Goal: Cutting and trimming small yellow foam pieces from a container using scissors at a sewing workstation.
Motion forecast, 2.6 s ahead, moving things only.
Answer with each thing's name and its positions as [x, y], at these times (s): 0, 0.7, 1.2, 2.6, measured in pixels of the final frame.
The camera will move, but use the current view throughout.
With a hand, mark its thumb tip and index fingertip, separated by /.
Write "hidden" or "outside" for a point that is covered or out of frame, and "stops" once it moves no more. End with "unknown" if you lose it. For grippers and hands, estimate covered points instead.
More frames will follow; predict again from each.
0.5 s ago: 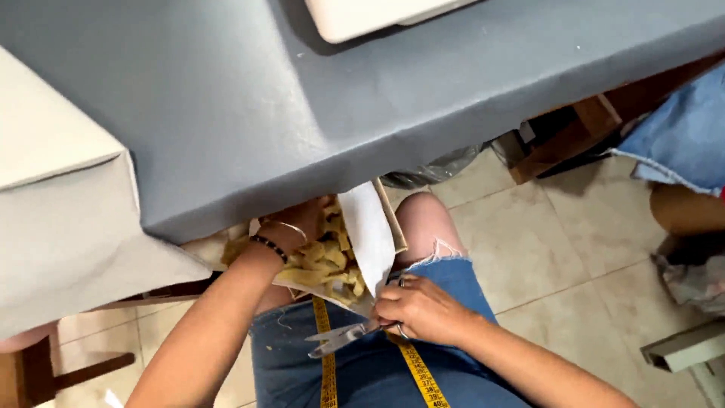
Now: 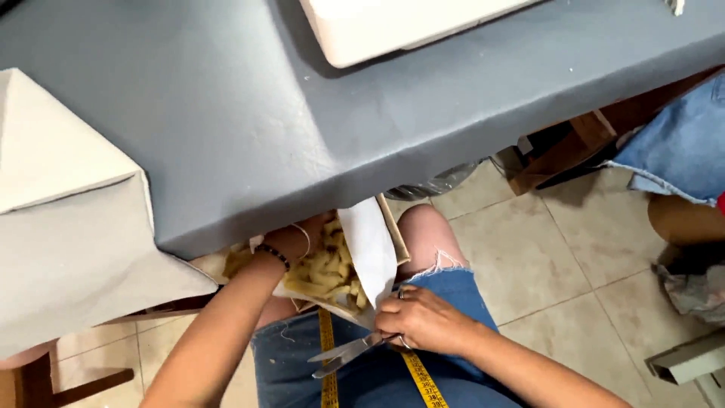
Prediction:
metal scissors: [358, 347] [427, 380] [381, 307] [435, 279]
white fabric bag of yellow foam pieces: [334, 258] [334, 251] [336, 246] [302, 276]
left hand: [311, 237]/[335, 213] [315, 263]/[322, 275] [334, 237]/[338, 193] [220, 328]/[230, 324]
right hand: [384, 332]/[384, 331] outside/[460, 379] [395, 343]/[377, 301] [425, 312]/[433, 309]

